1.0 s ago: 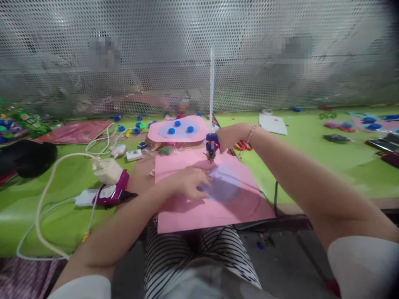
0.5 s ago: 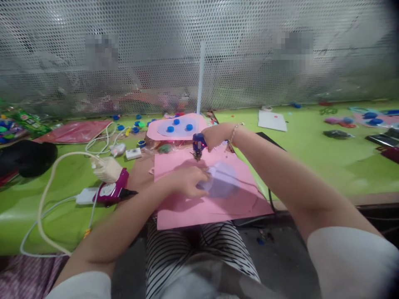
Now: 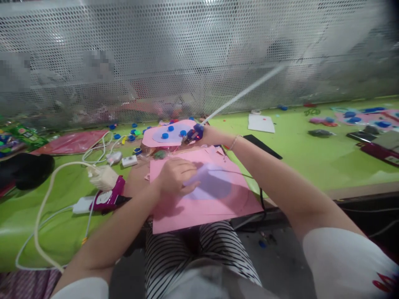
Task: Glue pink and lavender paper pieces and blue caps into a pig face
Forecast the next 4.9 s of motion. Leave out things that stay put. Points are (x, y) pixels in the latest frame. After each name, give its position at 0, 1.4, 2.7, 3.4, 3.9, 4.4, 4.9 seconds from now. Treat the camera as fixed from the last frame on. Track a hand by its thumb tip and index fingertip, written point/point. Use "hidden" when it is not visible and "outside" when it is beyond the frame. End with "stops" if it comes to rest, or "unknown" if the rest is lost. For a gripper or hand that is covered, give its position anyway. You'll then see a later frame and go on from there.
blue hot glue gun: (195, 134) (225, 137) (231, 136) (230, 136) (234, 132) stops
lavender paper oval: (208, 182) (200, 178) stops
left hand: (198, 182)/(199, 175) (205, 182)/(204, 166) (206, 186)/(209, 166) (208, 185)/(211, 165) (192, 168)/(188, 151) (192, 171)/(191, 157) (206, 170)/(203, 158)
right hand: (197, 147)/(197, 142) (214, 147)/(217, 150) (222, 140)/(220, 145) (220, 140)/(219, 145) (225, 137)/(224, 143) stops

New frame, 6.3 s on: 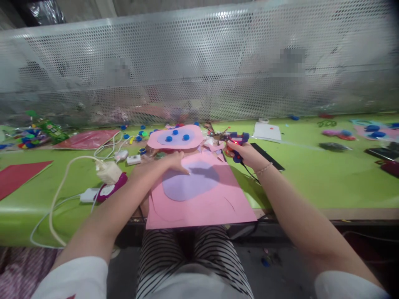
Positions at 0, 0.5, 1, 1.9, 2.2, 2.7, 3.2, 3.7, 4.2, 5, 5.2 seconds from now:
blue hot glue gun: (236, 139) (239, 137) (231, 140) (229, 142) (229, 143) (222, 148) (221, 147) (210, 154) (206, 166) (190, 173) (189, 171)
lavender paper oval: (190, 180) (188, 158) (188, 167) (188, 159) (187, 154) (180, 153) (182, 156) (164, 134) (181, 156) stops
rounded pink paper cutout: (190, 181) (188, 160) (189, 168) (188, 169) (188, 165) (184, 165) (183, 175) (181, 154) (183, 164) (182, 167) (182, 167)
left hand: (189, 174)/(184, 156) (180, 151)/(177, 147) (191, 195)/(197, 170) (174, 172)/(186, 159) (175, 160)/(177, 156) (171, 155)/(167, 159) (173, 154)/(173, 155) (155, 141)/(155, 136) (176, 168)/(184, 161) (174, 167)/(169, 169) (174, 166)/(169, 168)
right hand: (226, 142)/(228, 148) (229, 140)/(231, 144) (222, 143)/(224, 147) (219, 148)/(224, 152) (218, 151)/(224, 154) (215, 157)/(221, 158) (213, 153)/(216, 151) (206, 158)/(210, 157) (201, 172)/(207, 172) (191, 178)/(183, 174) (185, 176)/(184, 173)

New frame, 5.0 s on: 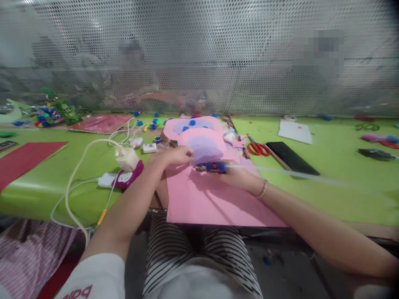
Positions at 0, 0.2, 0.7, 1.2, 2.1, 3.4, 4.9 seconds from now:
blue hot glue gun: (213, 168) (210, 165) (212, 164) (214, 164) (217, 167) (223, 184) (253, 146)
left hand: (193, 160)/(187, 161) (192, 158)/(187, 160) (192, 158)/(187, 160) (193, 156)/(188, 160) (194, 155)/(188, 160) (197, 169)/(195, 165) unknown
right hand: (213, 174)/(204, 168) (207, 170)/(204, 167) (207, 170)/(204, 163) (208, 173)/(204, 166) (213, 174)/(206, 169) (231, 184)/(228, 181) (239, 153)/(245, 154)

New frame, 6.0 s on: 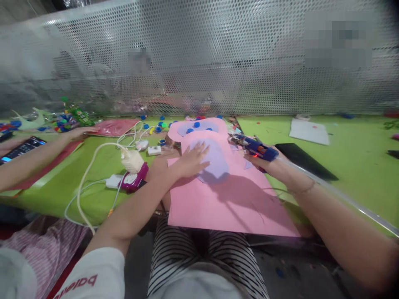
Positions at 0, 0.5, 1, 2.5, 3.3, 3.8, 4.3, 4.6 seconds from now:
blue hot glue gun: (257, 149) hidden hidden (250, 149) (239, 171) (246, 168) (246, 165) (245, 162)
left hand: (210, 166)/(211, 150) (219, 183)/(220, 162) (217, 191)/(221, 161) (213, 186)/(216, 165) (208, 169)/(206, 170) (212, 182)/(214, 175) (212, 186)/(217, 171) (204, 174)/(207, 173)

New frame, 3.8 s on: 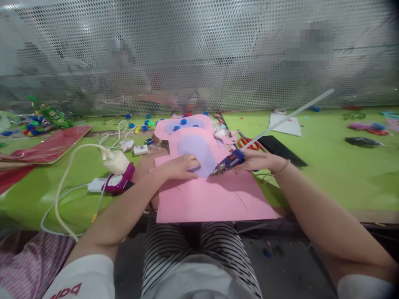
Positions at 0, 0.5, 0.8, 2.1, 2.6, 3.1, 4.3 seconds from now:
blue hot glue gun: (229, 162) (229, 159) (228, 156) (222, 161) (218, 162) (225, 157) (228, 152)
left hand: (199, 178)/(201, 171) (198, 181)/(204, 166) (190, 170)/(194, 169) (186, 171)/(183, 169) stops
right hand: (232, 171)/(230, 169) (231, 169)/(225, 166) (228, 167)/(222, 163) (224, 169)/(221, 168) (216, 168)/(214, 166) (226, 164)/(221, 160) (230, 159)/(224, 157)

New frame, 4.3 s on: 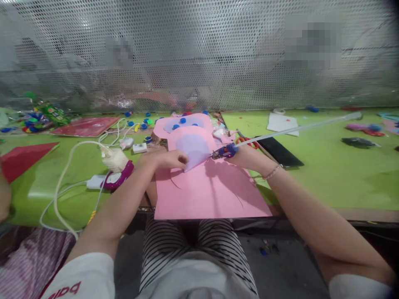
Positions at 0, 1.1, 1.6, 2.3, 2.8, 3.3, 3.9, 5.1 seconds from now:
blue hot glue gun: (226, 151) (232, 142) (233, 143) (231, 144) (232, 144) (231, 143) (229, 144) (223, 149)
left hand: (184, 169)/(183, 168) (186, 171)/(188, 174) (211, 179)/(213, 163) (207, 172)/(210, 155) (208, 186)/(210, 162) (182, 134)/(200, 137) (174, 130)/(201, 137) (181, 133)/(193, 142)
right hand: (228, 158)/(222, 155) (228, 147)/(226, 143) (228, 147)/(227, 145) (227, 148)/(228, 148) (227, 149)/(228, 147) (227, 149)/(226, 145) (226, 150)/(226, 148) (226, 159)/(228, 152)

